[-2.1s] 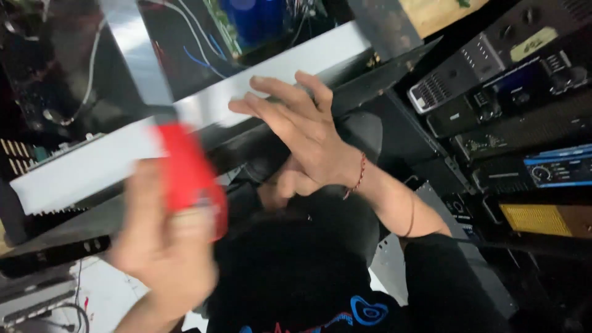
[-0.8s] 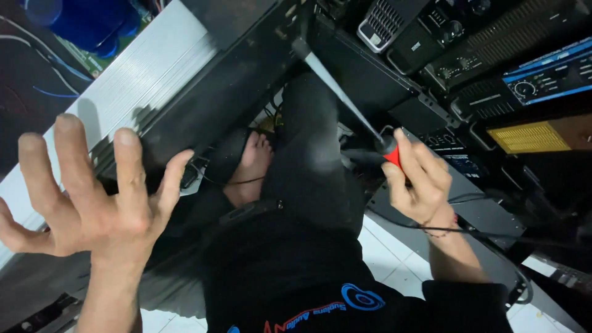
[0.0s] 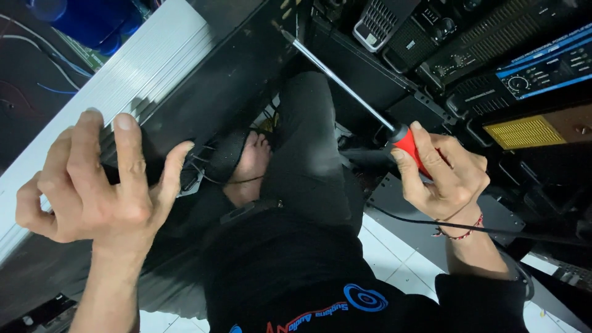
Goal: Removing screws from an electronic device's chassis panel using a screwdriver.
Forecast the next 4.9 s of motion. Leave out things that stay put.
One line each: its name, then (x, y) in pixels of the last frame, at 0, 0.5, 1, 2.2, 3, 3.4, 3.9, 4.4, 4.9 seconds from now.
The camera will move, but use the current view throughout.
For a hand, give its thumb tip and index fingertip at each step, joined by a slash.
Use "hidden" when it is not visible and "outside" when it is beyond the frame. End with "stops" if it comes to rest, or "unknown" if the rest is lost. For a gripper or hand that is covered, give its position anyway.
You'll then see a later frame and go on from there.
red-handled screwdriver: (394, 130) (408, 131) (410, 130) (383, 151) (369, 156) (378, 156) (385, 149) (387, 139) (382, 141)
left hand: (190, 146)/(122, 109) (189, 145)/(120, 108) (182, 152)/(116, 111) (195, 145)/(128, 114) (212, 151)/(141, 128) (211, 152)/(140, 130) (210, 147)/(141, 123) (207, 141)/(137, 112) (203, 141)/(137, 108)
right hand: (404, 141)/(405, 139) (415, 155)/(425, 127) (425, 158)/(449, 136) (391, 169)/(407, 152) (375, 169)/(388, 157) (381, 169)/(398, 159) (406, 157)/(384, 169) (403, 156)/(416, 148) (389, 171)/(403, 154)

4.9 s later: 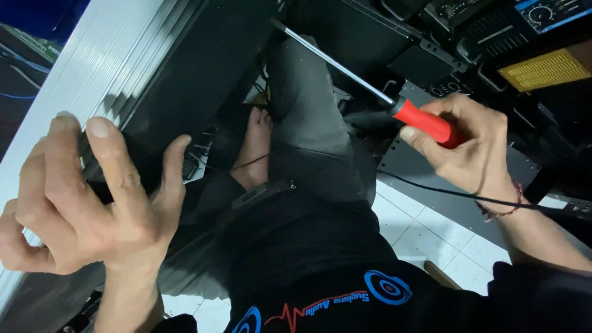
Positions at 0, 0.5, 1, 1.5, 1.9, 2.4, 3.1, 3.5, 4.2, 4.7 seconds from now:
right hand: (405, 139)/(419, 117) (396, 153)/(416, 112) (405, 127)/(419, 118) (392, 151)/(412, 123) (405, 123)/(402, 144) (404, 122)/(432, 103) (396, 136)/(417, 120) (410, 111)/(395, 145) (403, 121)/(402, 122) (403, 114)/(429, 108)

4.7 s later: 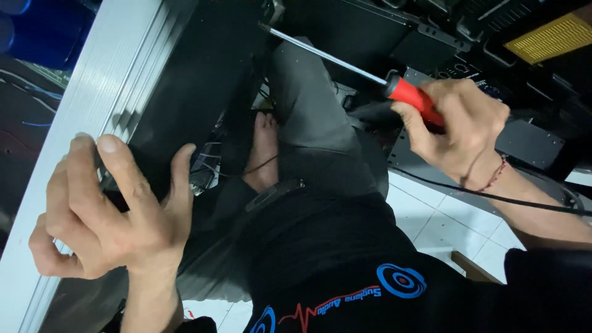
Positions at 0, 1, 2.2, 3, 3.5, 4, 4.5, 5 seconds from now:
red-handled screwdriver: (388, 84) (389, 84) (400, 89) (371, 123) (360, 120) (369, 117) (367, 110) (361, 121)
left hand: (189, 148)/(100, 134) (185, 149)/(97, 130) (192, 156)/(111, 147) (203, 147)/(111, 140) (203, 144)/(105, 137) (202, 143)/(104, 136) (203, 141)/(108, 129) (205, 141)/(108, 129)
right hand: (395, 101)/(420, 92) (398, 100)/(417, 84) (402, 112)/(434, 99) (382, 143)/(391, 123) (372, 137)/(381, 119) (378, 136)/(395, 114) (387, 147)/(394, 116) (392, 114)/(377, 150)

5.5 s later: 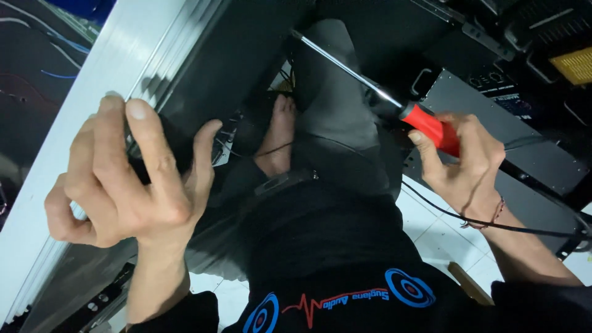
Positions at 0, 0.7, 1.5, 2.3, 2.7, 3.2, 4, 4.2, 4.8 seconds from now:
red-handled screwdriver: (403, 108) (409, 106) (412, 108) (400, 112) (415, 104) (403, 113) (426, 122) (443, 107) (439, 103)
left hand: (217, 126)/(132, 99) (219, 125)/(135, 97) (223, 131)/(135, 103) (223, 113)/(136, 94) (226, 121)/(138, 98) (222, 120)/(138, 91) (207, 131)/(135, 116) (203, 140)/(137, 123) (194, 141)/(135, 123)
right hand: (413, 135)/(440, 121) (415, 124)/(442, 112) (418, 132)/(452, 109) (421, 125)/(414, 146) (423, 125)/(455, 110) (422, 129)/(421, 148) (446, 149)/(435, 151) (460, 138)/(466, 127) (459, 128)/(470, 117)

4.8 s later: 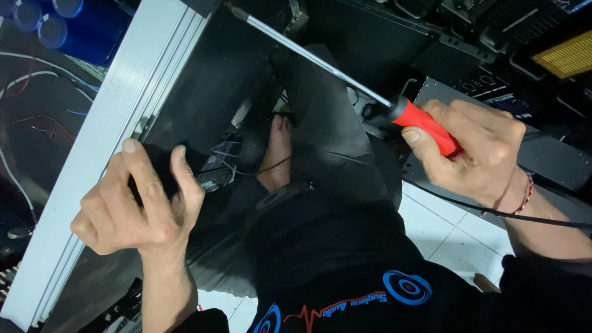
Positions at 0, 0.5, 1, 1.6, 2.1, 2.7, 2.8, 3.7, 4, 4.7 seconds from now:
red-handled screwdriver: (393, 106) (396, 103) (401, 104) (414, 102) (429, 87) (418, 96) (426, 88) (421, 93) (400, 113) (378, 113)
left hand: (177, 151)/(129, 139) (178, 152)/(129, 140) (170, 152)/(123, 136) (164, 157)/(121, 146) (157, 160)/(124, 146) (162, 169)/(132, 153) (162, 171)/(135, 154) (172, 185)/(156, 170) (178, 199)/(169, 183) (332, 68)/(371, 44)
right hand: (411, 126)/(423, 116) (412, 123)/(429, 104) (439, 125)/(407, 146) (446, 110)/(450, 118) (440, 121)/(479, 94) (424, 143)/(465, 101) (432, 120)/(477, 101) (429, 121)/(453, 96) (428, 117)/(409, 154) (403, 166)/(422, 122)

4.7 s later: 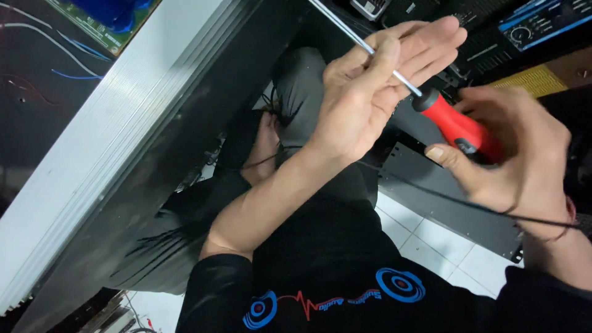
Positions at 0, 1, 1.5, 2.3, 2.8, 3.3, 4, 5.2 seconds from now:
red-handled screwdriver: (423, 97) (427, 98) (430, 91) (416, 106) (423, 101) (412, 106) (426, 100) (399, 124)
left hand: (393, 50)/(433, 32) (386, 46)/(415, 43) (384, 36)/(425, 36) (363, 35)/(398, 42) (363, 29)/(385, 41) (352, 26)/(372, 41) (371, 49)/(394, 43) (371, 51)/(398, 60)
right hand: (439, 146)/(451, 111) (450, 121)/(456, 111) (443, 126)/(480, 101) (456, 117)/(434, 123) (443, 134)/(466, 115) (434, 152)/(437, 122) (493, 148)/(488, 105) unknown

